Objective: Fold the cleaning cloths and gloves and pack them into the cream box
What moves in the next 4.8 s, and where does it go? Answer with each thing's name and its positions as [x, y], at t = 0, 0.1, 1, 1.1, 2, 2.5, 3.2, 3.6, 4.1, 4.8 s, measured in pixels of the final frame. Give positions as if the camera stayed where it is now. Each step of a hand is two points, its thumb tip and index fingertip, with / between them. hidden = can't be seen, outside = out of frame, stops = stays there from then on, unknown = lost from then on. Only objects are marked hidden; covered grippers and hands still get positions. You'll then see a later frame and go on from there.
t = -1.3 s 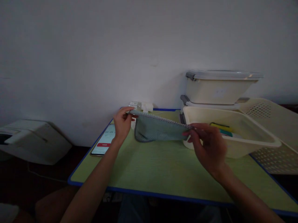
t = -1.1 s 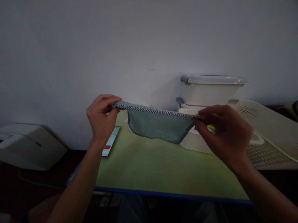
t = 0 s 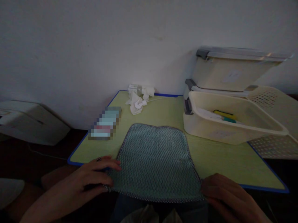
grey-green mesh cleaning cloth: [156, 162] [155, 160] [157, 145] [156, 145] [155, 143] [157, 143] [155, 144] [156, 144] [160, 144] [158, 142]
left hand: [104, 178]/[108, 188] [107, 170]/[109, 177] [133, 127]/[134, 130] [132, 128]/[134, 129] [131, 123]/[126, 115] [153, 139]/[156, 131] [148, 146]/[145, 128] [149, 145]/[145, 128] [142, 151]/[139, 136] [143, 150]/[140, 137]
right hand: [212, 200]/[203, 193] [210, 181]/[204, 177] [181, 132]/[178, 133] [181, 133]/[179, 134] [183, 133]/[183, 132] [162, 143]/[158, 132] [163, 149]/[165, 132] [161, 148]/[164, 133] [188, 151]/[194, 142] [189, 148]/[182, 140]

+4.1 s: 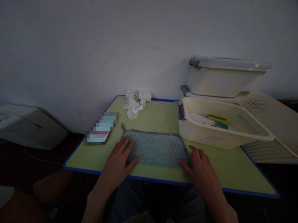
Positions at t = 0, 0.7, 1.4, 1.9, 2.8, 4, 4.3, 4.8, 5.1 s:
grey-green mesh cleaning cloth: [155, 149] [152, 147] [152, 139] [150, 141] [154, 146] [156, 145] [154, 146] [156, 142] [156, 132]
left hand: [136, 157]/[134, 141] [138, 156]/[135, 142] [143, 152]/[146, 141] [131, 147]/[137, 135] [148, 140]/[152, 135] [153, 155]/[157, 137] [155, 154]/[158, 135] [159, 150]/[156, 133] [165, 140]/[156, 127]
right hand: [182, 156]/[188, 147] [182, 154]/[175, 145] [150, 144]/[148, 147] [139, 155]/[137, 157] [162, 134]/[153, 132] [159, 141]/[156, 131] [150, 153]/[153, 131] [155, 144]/[152, 130] [165, 134]/[160, 135]

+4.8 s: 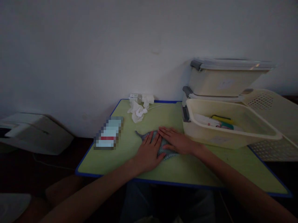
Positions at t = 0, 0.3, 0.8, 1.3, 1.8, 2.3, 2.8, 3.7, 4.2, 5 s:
grey-green mesh cleaning cloth: [162, 145] [162, 135] [163, 131] [165, 130] [164, 133] [166, 131] [167, 129] [164, 129] stops
left hand: [166, 153]/[162, 136] [171, 142]/[161, 130] [150, 142]/[153, 134] [147, 138]/[149, 138] [155, 135]/[155, 137] [157, 133]/[157, 133] [153, 137]/[157, 138] [151, 140]/[153, 136] [155, 140]/[155, 137] [152, 135]/[154, 135]
right hand: [162, 147]/[157, 133] [171, 137]/[165, 137] [161, 138]/[161, 135] [160, 138]/[158, 140] [166, 131]/[165, 133] [167, 130]/[166, 132] [161, 137]/[160, 138] [166, 144]/[160, 141] [170, 144]/[165, 143] [174, 138]/[167, 137]

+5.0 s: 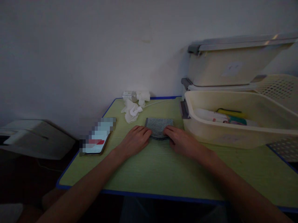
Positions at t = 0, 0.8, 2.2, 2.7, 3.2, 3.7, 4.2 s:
grey-green mesh cleaning cloth: [159, 128] [156, 149] [154, 146] [154, 144] [154, 143] [155, 141] [157, 141]
left hand: [146, 136]/[149, 135] [142, 129]/[146, 132] [153, 175]/[153, 161] [141, 155]/[147, 151] [144, 140]/[143, 144] [144, 134]/[144, 133] [144, 134]/[146, 131]
right hand: [172, 138]/[164, 137] [168, 127]/[165, 127] [163, 171]/[160, 161] [167, 153]/[162, 155] [164, 139]/[166, 143] [163, 135]/[165, 134] [163, 134]/[167, 129]

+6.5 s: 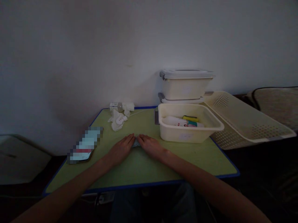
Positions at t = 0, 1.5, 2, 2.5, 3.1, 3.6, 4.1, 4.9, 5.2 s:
grey-green mesh cleaning cloth: [136, 142] [174, 131] [175, 134] [174, 129] [174, 131] [175, 130] [177, 127] stops
right hand: [143, 142]/[138, 139] [188, 131]/[184, 135] [187, 133]/[186, 136] [192, 133]/[186, 139] [187, 137]/[190, 139] [194, 124]/[191, 127] [210, 130]/[206, 135] [209, 127]/[215, 136] [212, 133]/[214, 140]

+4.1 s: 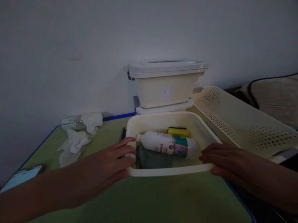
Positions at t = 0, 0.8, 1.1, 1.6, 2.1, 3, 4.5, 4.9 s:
open cream plastic box: [173, 145] [172, 147] [171, 152] [173, 158] [170, 146] [169, 146] [176, 141] [176, 141]
white spray nozzle with tube: [79, 143] [79, 143] [79, 143] [79, 143] [79, 143] [79, 143] [88, 145] [97, 148]
right hand: [209, 168]/[201, 168] [206, 158]/[218, 176] [211, 168]/[217, 183] [219, 177]/[218, 189] [212, 157]/[208, 169] [201, 150]/[198, 155] [99, 154]/[96, 138] [101, 153]/[96, 137]

